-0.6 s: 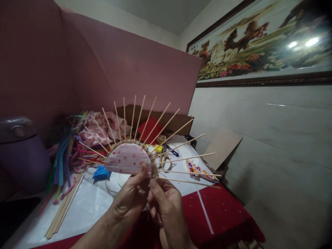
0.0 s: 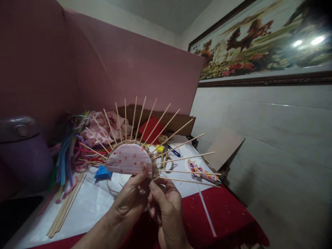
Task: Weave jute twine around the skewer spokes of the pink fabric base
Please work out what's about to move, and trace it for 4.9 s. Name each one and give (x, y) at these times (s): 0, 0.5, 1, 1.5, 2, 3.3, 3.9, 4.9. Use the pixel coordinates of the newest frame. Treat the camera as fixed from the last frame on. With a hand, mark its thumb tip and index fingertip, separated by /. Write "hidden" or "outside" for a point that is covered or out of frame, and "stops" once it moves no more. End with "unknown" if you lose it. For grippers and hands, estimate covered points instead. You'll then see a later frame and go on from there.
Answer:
pink polka-dot fabric base with skewer spokes: (130, 160) (130, 160) (134, 160) (135, 161) (138, 161) stops
left hand: (150, 165)/(158, 182) (149, 165)/(155, 179) (150, 166)/(158, 176) (151, 167)/(156, 172) (154, 168)/(160, 170) (154, 168)/(158, 171) stops
right hand: (154, 181)/(153, 181) (154, 181)/(152, 184) (156, 183)/(157, 185) (157, 185)/(159, 184) (162, 187)/(160, 184) (166, 189)/(162, 183) (167, 189)/(163, 182) (166, 193)/(161, 183)

